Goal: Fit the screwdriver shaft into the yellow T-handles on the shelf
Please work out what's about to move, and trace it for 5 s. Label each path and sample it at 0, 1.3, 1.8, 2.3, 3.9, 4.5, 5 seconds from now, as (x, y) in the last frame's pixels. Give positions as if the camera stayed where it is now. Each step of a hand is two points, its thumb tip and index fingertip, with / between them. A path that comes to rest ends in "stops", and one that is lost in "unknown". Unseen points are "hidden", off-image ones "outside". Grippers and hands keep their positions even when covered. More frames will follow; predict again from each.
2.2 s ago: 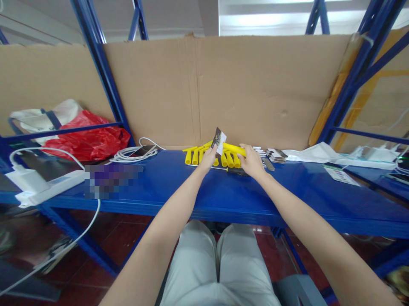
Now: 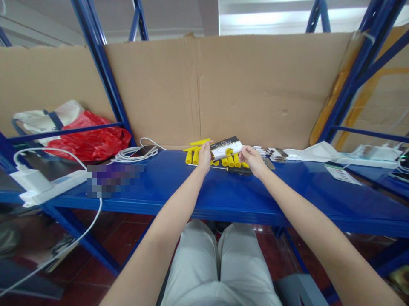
yellow T-handle scraper: (204, 147) (218, 154) (219, 155) (219, 154) hidden (207, 152) (205, 156)
black and white cardboard sleeve: (226, 148) hidden hidden hidden (280, 151) (280, 151) hidden
black and yellow screwdriver: (226, 168) (226, 168) (226, 168) (226, 168) (226, 168) (226, 166) (240, 152)
left hand: (207, 140)/(213, 140) (222, 155)/(221, 155) stops

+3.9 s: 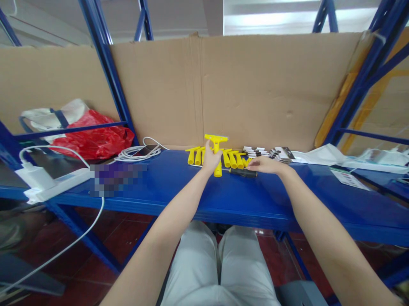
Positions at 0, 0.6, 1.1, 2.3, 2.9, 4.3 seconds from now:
yellow T-handle scraper: hidden (210, 153) (208, 157) (208, 161) stops
black and yellow screwdriver: (228, 171) (229, 168) (244, 154) (259, 152) stops
right hand: (246, 169)/(248, 170) (245, 172)/(241, 167) (264, 151)/(255, 142) (280, 153)/(276, 148) stops

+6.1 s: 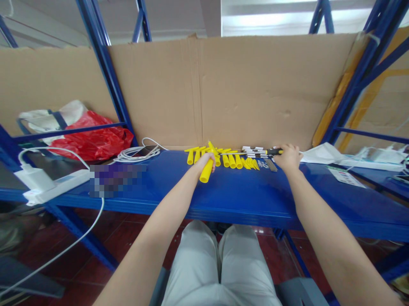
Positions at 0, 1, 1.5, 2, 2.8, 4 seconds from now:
right hand: (276, 153)/(272, 149) (277, 152)/(273, 146) (279, 146)/(293, 131) (290, 135)/(291, 134) (290, 133)/(288, 143) unknown

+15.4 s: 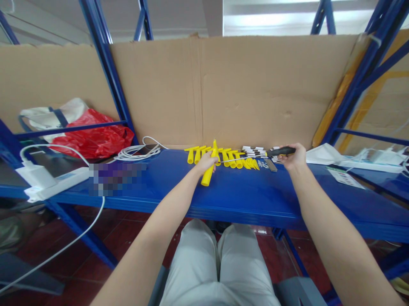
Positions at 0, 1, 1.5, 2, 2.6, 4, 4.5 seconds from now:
yellow T-handle scraper: (211, 165) (218, 168) (224, 171) (221, 169) (221, 168) (253, 162) (214, 161)
left hand: (216, 162)/(219, 157) (225, 166)/(229, 159) (232, 171)/(237, 165) (229, 168)/(234, 162) (229, 166)/(233, 159) (259, 158)/(263, 155) (220, 156)/(218, 145)

